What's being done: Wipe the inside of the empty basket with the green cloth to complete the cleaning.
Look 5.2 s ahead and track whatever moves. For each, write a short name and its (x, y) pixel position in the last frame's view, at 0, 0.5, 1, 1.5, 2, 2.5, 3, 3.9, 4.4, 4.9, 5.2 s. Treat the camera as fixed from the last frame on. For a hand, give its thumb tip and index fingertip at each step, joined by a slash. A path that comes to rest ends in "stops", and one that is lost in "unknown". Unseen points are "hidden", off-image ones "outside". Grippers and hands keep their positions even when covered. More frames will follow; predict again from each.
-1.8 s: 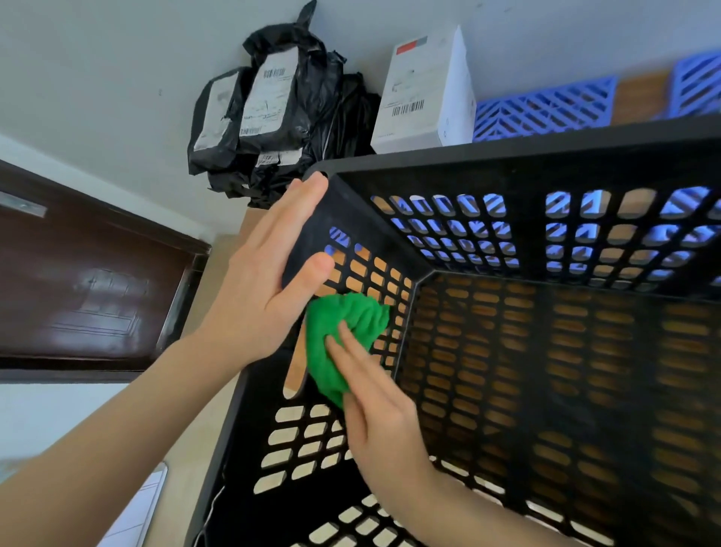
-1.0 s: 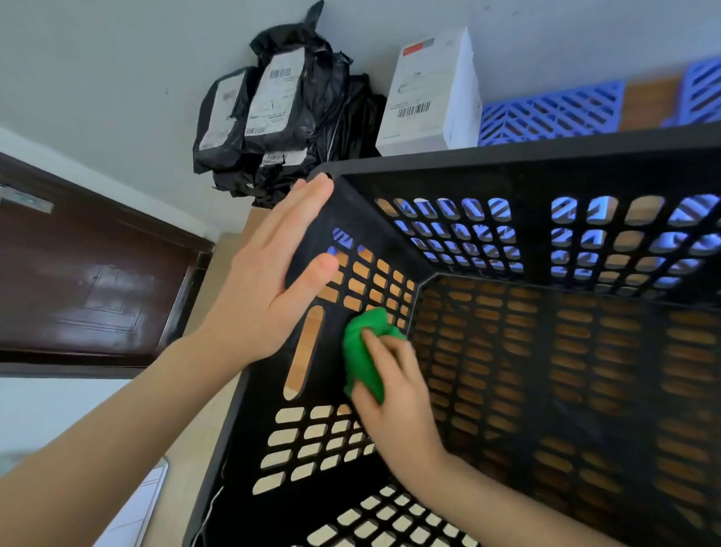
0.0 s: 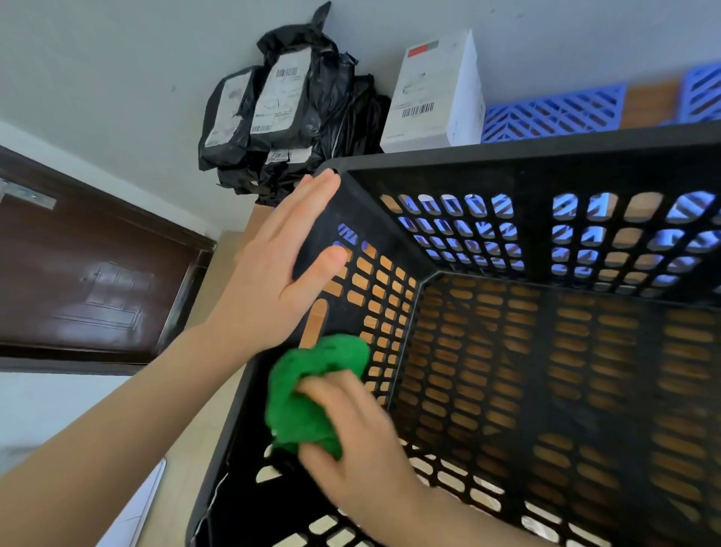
green cloth: (312, 389) (392, 391) (279, 437) (387, 426) (315, 461) (387, 420) (439, 279) (390, 264) (348, 223) (316, 403) (358, 306)
left hand: (337, 240)/(332, 176) (335, 240)/(331, 177) (338, 240)/(332, 177) (340, 239)/(333, 176) (340, 239)/(333, 176) (340, 240)/(335, 176) (342, 241)/(335, 177) (336, 235)/(311, 155) (329, 231)/(310, 159) stops
right hand: (297, 436)/(286, 382) (389, 447)/(376, 408) (273, 478)/(254, 457) (388, 460)/(366, 445) (321, 503)/(293, 485) (395, 428)/(375, 407) (442, 267)/(454, 271) (378, 278)/(397, 246) (340, 240)/(355, 201) (304, 440)/(300, 395) (354, 327)/(361, 289)

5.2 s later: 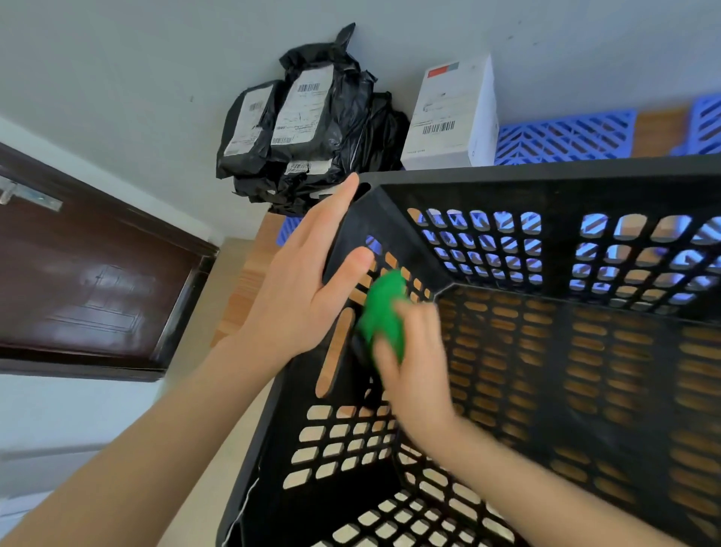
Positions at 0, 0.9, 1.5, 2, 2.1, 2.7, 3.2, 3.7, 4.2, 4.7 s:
green cloth: (383, 316) (391, 427) (438, 337) (452, 250) (423, 223) (445, 270) (396, 248) (448, 288) (406, 224) (459, 247)
left hand: (363, 242)/(351, 177) (365, 246)/(344, 169) (358, 274)/(346, 223) (363, 283)/(328, 215) (362, 282)/(334, 216) unknown
right hand: (377, 337)/(386, 299) (395, 458)/(379, 411) (448, 379)/(431, 325) (481, 290)/(455, 235) (457, 255)/(430, 212) (464, 294)/(451, 276) (428, 236)/(399, 225) (476, 295)/(452, 279) (447, 213)/(406, 208) (486, 280)/(455, 268)

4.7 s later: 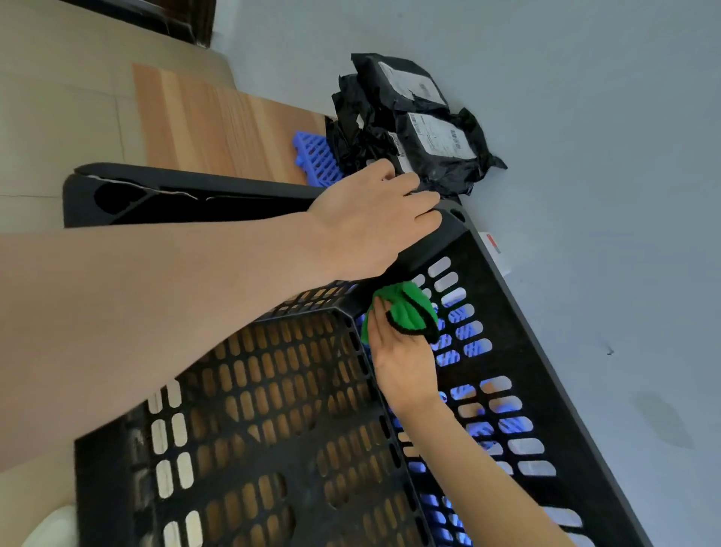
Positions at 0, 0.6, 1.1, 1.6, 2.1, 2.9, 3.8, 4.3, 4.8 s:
green cloth: (404, 310) (465, 288) (373, 355) (472, 334) (380, 375) (468, 382) (446, 349) (392, 355) (434, 370)
left hand: (400, 233)/(437, 199) (392, 235)/(427, 203) (404, 235)/(438, 198) (394, 236)/(428, 200) (416, 230)/(449, 195) (400, 237)/(428, 203) (408, 234)/(430, 203) (418, 235)/(446, 197) (406, 236)/(430, 203)
right hand: (391, 342)/(381, 315) (480, 345)/(469, 312) (385, 398)/(377, 361) (512, 394)/(490, 364) (421, 458)/(408, 411) (501, 421)/(474, 406) (472, 383)/(472, 337) (396, 398)/(380, 361) (445, 391)/(429, 388)

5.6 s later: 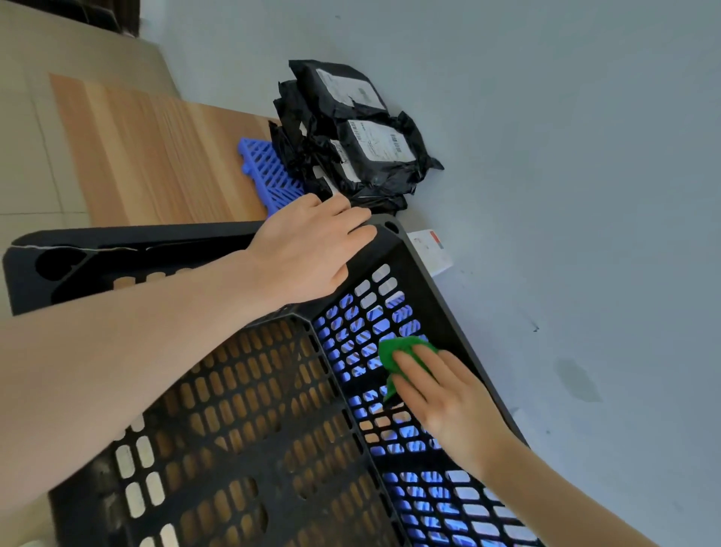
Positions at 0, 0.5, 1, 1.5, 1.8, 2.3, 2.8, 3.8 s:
green cloth: (403, 356) (334, 368) (375, 310) (431, 383) (466, 427) (517, 460) (500, 460) (430, 465)
left hand: (338, 255)/(359, 224) (353, 247)/(374, 214) (335, 257)/(354, 226) (324, 275)/(348, 240) (332, 276)/(341, 247) (421, 329)/(449, 321) (447, 335)/(464, 347) (524, 451)/(541, 496)
right hand: (416, 381)/(403, 371) (337, 389)/(334, 387) (391, 331)/(380, 323) (439, 424)/(432, 403) (471, 470)/(461, 443) (537, 488)/(510, 466) (462, 467)/(519, 477) (419, 442)/(428, 464)

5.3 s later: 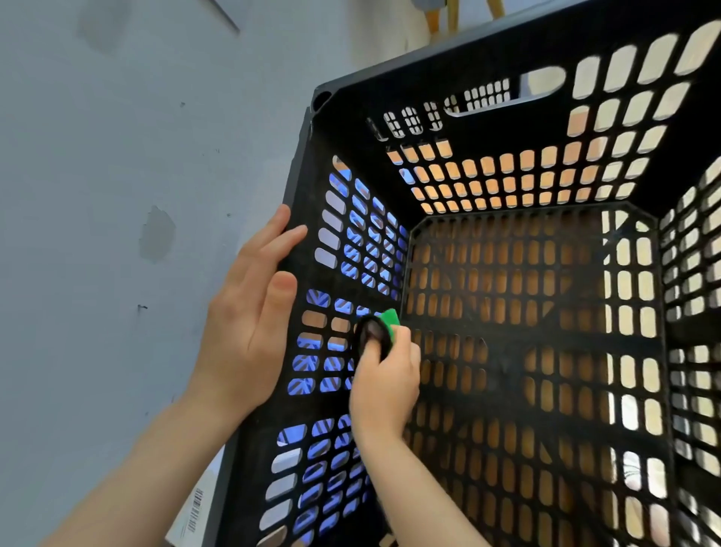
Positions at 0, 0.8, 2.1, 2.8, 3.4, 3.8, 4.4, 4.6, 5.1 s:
green cloth: (380, 330) (374, 366) (395, 371) (329, 352) (346, 301) (346, 263) (340, 246) (340, 236) (398, 264)
left hand: (285, 264)/(303, 225) (285, 264)/(301, 224) (286, 262)/(301, 222) (275, 261)/(297, 220) (277, 261)/(296, 216) (274, 259)/(287, 210) (282, 262)/(288, 207) (282, 258)/(277, 200) (298, 262)/(292, 200)
right hand: (380, 332)/(380, 328) (358, 395)/(369, 361) (386, 387)/(388, 363) (320, 383)/(319, 351) (330, 313)/(343, 270) (336, 309)/(341, 259) (320, 286)/(327, 236) (324, 286)/(326, 234) (379, 288)/(393, 251)

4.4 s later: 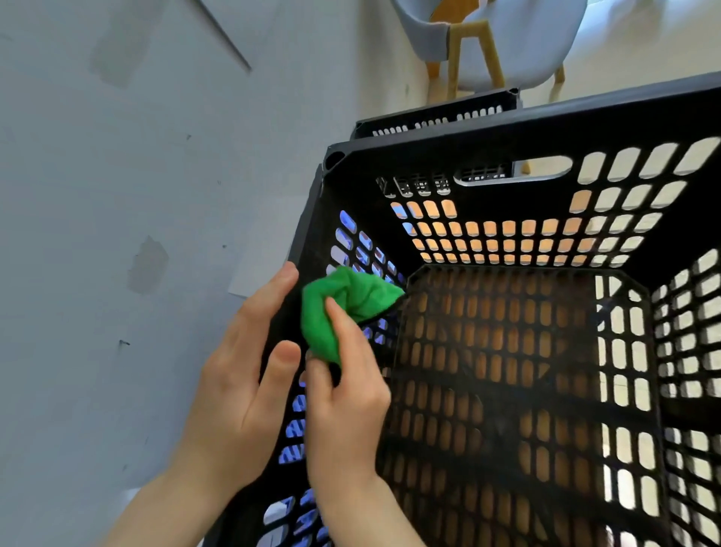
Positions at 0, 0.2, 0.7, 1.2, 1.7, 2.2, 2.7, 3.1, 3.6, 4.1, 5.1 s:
green cloth: (344, 307) (343, 293) (397, 316) (353, 272) (391, 283) (359, 239) (395, 259) (363, 227) (389, 258) (388, 258) (406, 323)
left hand: (287, 333)/(296, 270) (288, 331)/(285, 263) (302, 331)/(300, 263) (310, 330)/(291, 259) (314, 330)/(297, 258) (314, 325)/(295, 258) (314, 330)/(298, 258) stops
right hand: (320, 347)/(331, 296) (323, 344)/(330, 291) (376, 340)/(392, 302) (346, 314)/(349, 264) (388, 310)/(393, 277) (358, 286)/(363, 232) (382, 286)/(395, 241) (357, 274)/(354, 219) (378, 292)/(392, 247) (369, 302)/(370, 248) (387, 371)/(397, 331)

